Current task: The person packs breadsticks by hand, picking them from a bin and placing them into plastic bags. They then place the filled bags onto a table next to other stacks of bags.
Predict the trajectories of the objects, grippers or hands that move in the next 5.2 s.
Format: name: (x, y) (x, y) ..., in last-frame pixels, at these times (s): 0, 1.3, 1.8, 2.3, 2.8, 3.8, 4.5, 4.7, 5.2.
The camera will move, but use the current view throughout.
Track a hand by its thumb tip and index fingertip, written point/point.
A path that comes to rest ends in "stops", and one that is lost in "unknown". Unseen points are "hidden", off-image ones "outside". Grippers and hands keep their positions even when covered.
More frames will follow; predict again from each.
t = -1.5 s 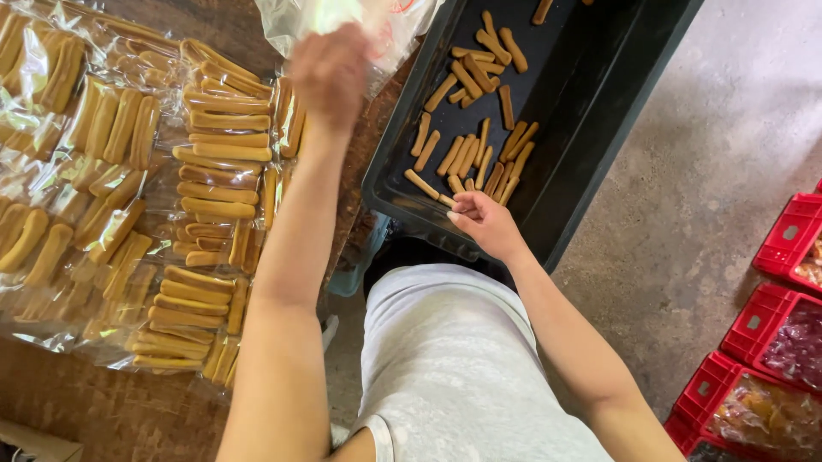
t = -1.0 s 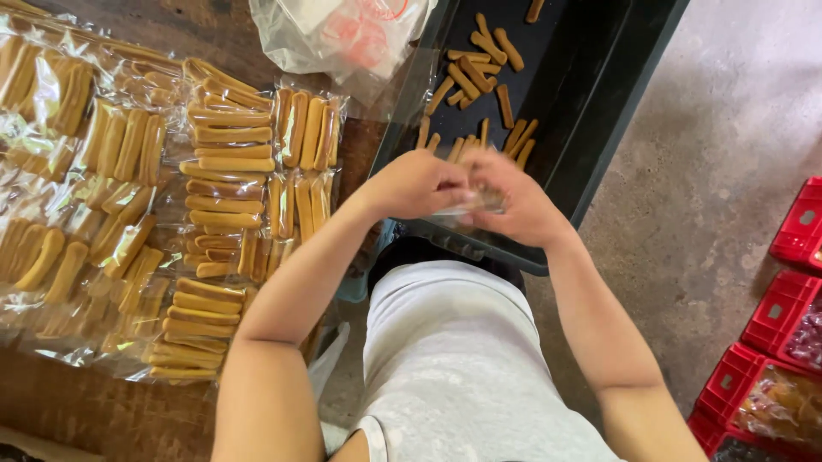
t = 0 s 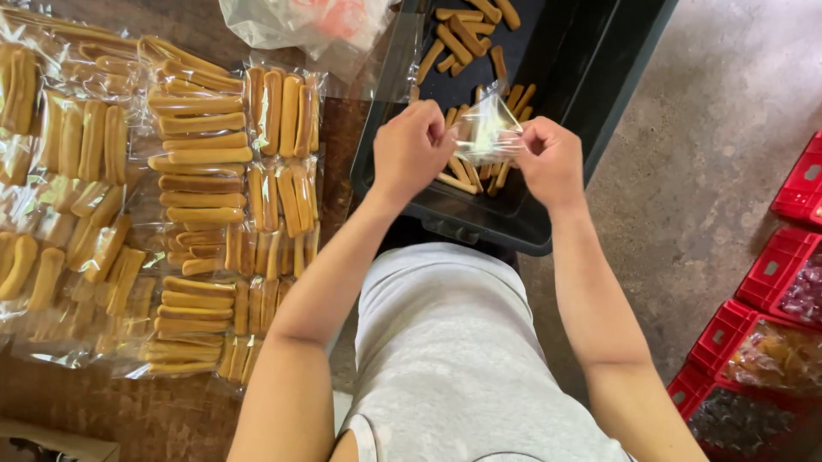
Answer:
clear plastic bag: (488, 131) (392, 166) (464, 171) (475, 194) (463, 173) (449, 181) (449, 188) (442, 186) (434, 182)
bunch of breadsticks: (465, 160) (442, 127) (473, 214) (471, 207) (456, 177) (441, 200) (443, 202) (436, 198) (428, 190)
left hand: (453, 145)/(443, 145) (372, 166)/(378, 143) (454, 211)/(481, 178) (457, 216)/(479, 177) (452, 185)/(449, 143) (448, 209)/(448, 187) (442, 221)/(444, 192) (436, 208)/(437, 189) (419, 204)/(424, 180)
right hand: (501, 145)/(512, 154) (445, 146)/(445, 133) (467, 215)/(460, 195) (483, 194)/(465, 217) (467, 200)/(484, 199) (473, 179)/(478, 149) (507, 141)/(506, 131) (457, 178)/(452, 161) (444, 168)/(443, 165)

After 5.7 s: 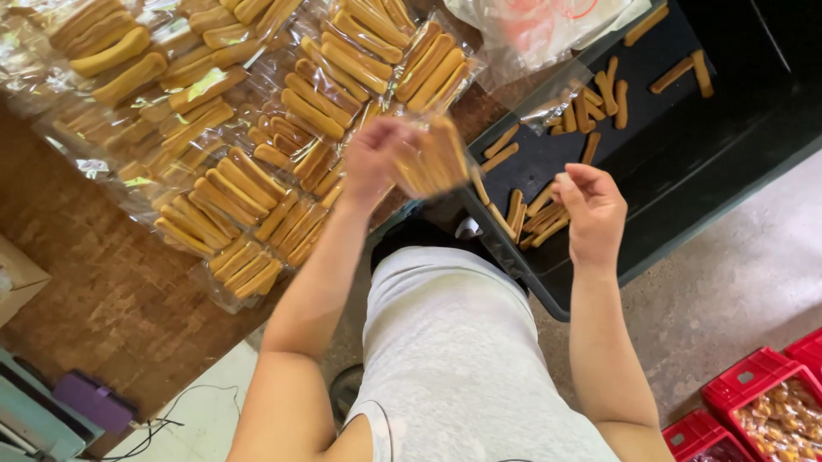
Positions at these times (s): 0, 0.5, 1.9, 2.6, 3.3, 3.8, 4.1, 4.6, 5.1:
clear plastic bag: (430, 157) (159, 45) stops
bunch of breadsticks: (430, 159) (158, 47) stops
clear plastic bag: (546, 92) (546, 92) (556, 214) (579, 190) (516, 140) (519, 134) (521, 131) (523, 121) (521, 137)
bunch of breadsticks: (503, 216) (503, 216) (503, 216) (503, 216) (503, 221) (499, 216) (488, 217) (496, 207) (505, 194)
left hand: (407, 131)/(409, 129) (129, 60)/(75, 74) (510, 219)/(504, 226) (532, 198)/(550, 199) (481, 170)/(493, 153) (481, 164)/(493, 149) (483, 163)/(495, 147) (483, 157)/(497, 138) (481, 155)/(495, 137)
right hand: (564, 180)/(567, 169) (552, 204)/(552, 196) (606, 226)/(607, 229) (575, 200)/(592, 200) (498, 220)/(513, 232) (497, 225)/(510, 218) (485, 229)/(496, 221) (473, 196)/(474, 188) (495, 208)/(492, 197)

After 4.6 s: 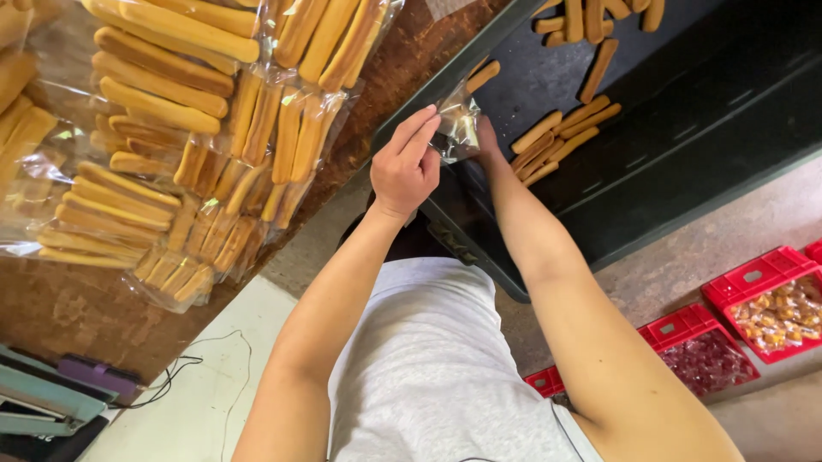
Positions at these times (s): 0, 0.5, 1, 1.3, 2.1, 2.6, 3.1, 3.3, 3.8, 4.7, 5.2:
clear plastic bag: (456, 126) (455, 131) (558, 182) (582, 214) (564, 219) (576, 281) (595, 241) (579, 240) (530, 241) (305, 163) (89, 49)
bunch of breadsticks: (476, 148) (481, 143) (554, 256) (566, 274) (590, 245) (595, 322) (604, 288) (598, 273) (531, 278) (299, 175) (94, 59)
left hand: (423, 142)/(437, 116) (421, 137)/(435, 112) (529, 233)/(568, 197) (543, 246)/(594, 226) (563, 228)/(580, 174) (558, 308)/(591, 257) (588, 273)/(586, 238) (585, 283)/(583, 244) (527, 268)/(537, 241) (239, 170)/(260, 168) outside
right hand: (447, 131)/(450, 115) (470, 158)/(468, 138) (525, 245)/(532, 209) (536, 254)/(537, 221) (564, 262)/(582, 264) (641, 304)/(656, 326) (579, 324)/(569, 270) (569, 290)/(556, 255) (517, 280)/(522, 257) (476, 246)/(476, 206) (491, 233)/(493, 201)

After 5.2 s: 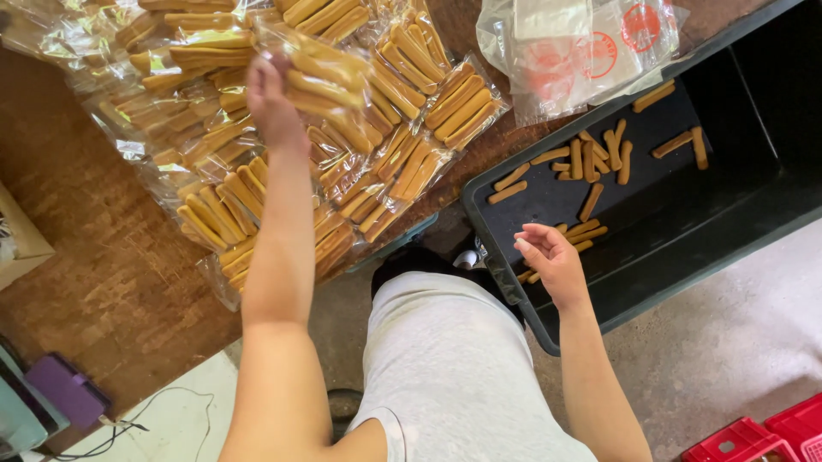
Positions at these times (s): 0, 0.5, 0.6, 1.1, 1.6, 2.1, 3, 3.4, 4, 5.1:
clear plastic bag: (319, 71) outside stops
bunch of breadsticks: (321, 74) outside stops
clear plastic bag: hidden hidden hidden hidden hidden (563, 132) (576, 253) (540, 274) (522, 219) (521, 203)
bunch of breadsticks: (582, 159) (582, 159) (582, 159) (582, 159) (582, 159) (582, 159) (582, 159) (582, 159) (582, 159) (550, 189)
clear plastic bag: hidden hidden hidden hidden hidden (553, 151) (552, 202) stops
left hand: (262, 61)/(277, 51) (206, 22)/(165, 25) (313, 69)/(274, 48) (539, 126)/(545, 103) (528, 120)/(522, 110) (547, 167)/(539, 167) (533, 254)/(535, 245) (550, 270)/(541, 261) (507, 218)/(519, 204) (504, 205)/(516, 190)
right hand: (523, 244)/(523, 229) (527, 258)/(528, 244) (527, 262)/(529, 248) (533, 279)/(535, 267) (546, 283)/(547, 271) (543, 259)/(594, 230) (594, 262)/(585, 260) (550, 266)/(552, 266) (555, 211)/(577, 209) (558, 202)/(563, 188)

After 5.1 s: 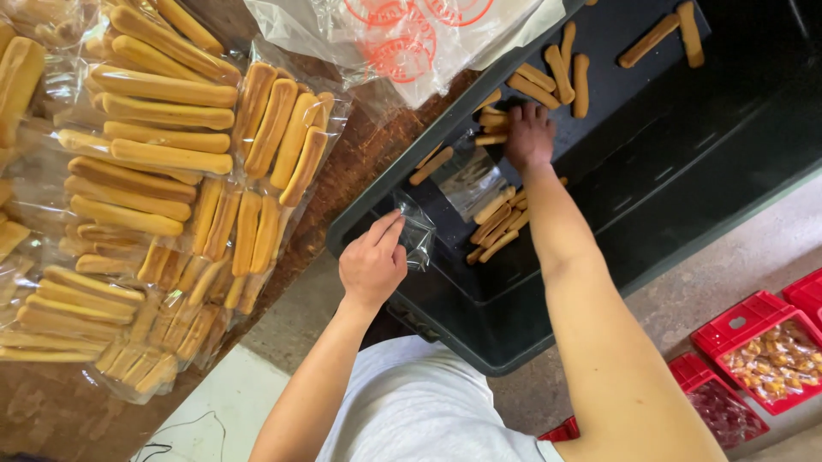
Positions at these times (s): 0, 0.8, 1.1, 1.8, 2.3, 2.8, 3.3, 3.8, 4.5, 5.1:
clear plastic bag: (414, 234) (420, 229) (420, 231) (483, 248) (482, 251) (479, 292) (434, 274) (380, 274) (7, 95) (7, 95)
bunch of breadsticks: (496, 124) (485, 149) (469, 139) (480, 300) (483, 287) (463, 332) (430, 297) (374, 291) (7, 95) (7, 95)
left hand: (392, 243)/(403, 218) (395, 244)/(408, 225) (392, 245)/(402, 224) (466, 295)/(492, 275) (455, 313)/(496, 286) (456, 404)/(476, 336) (409, 354)/(414, 327) (321, 321)/(329, 312) outside (61, 168)/outside
right hand: (512, 136)/(515, 113) (475, 167)/(496, 160) (460, 157)/(478, 145) (457, 319)/(468, 286) (481, 348)/(506, 301) (521, 366)/(539, 365) (434, 357)/(433, 326) (372, 366)/(363, 321) (377, 332)/(380, 293) (401, 312)/(410, 281)

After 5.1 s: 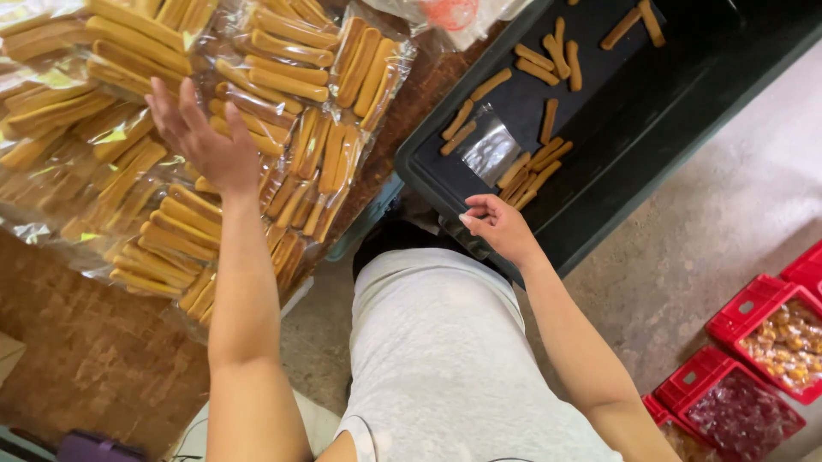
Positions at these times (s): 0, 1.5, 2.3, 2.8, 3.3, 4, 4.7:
clear plastic bag: hidden (529, 188) (501, 188) (503, 160) (499, 150) (526, 160) (556, 179)
bunch of breadsticks: (550, 157) (550, 157) (550, 157) (564, 164) (571, 147) (539, 177) (560, 174)
left hand: (229, 102)/(193, 77) (522, 191)/(511, 192) (494, 186)/(502, 171) (482, 169)/(492, 150) (481, 160)/(489, 144) (517, 170)/(528, 145) (549, 193)/(564, 147)
right hand: (464, 219)/(466, 203) (559, 171)/(549, 184) (525, 198)/(530, 195) (542, 161)/(563, 183) (549, 153)/(567, 158) (532, 197)/(541, 178) (548, 219)/(562, 206)

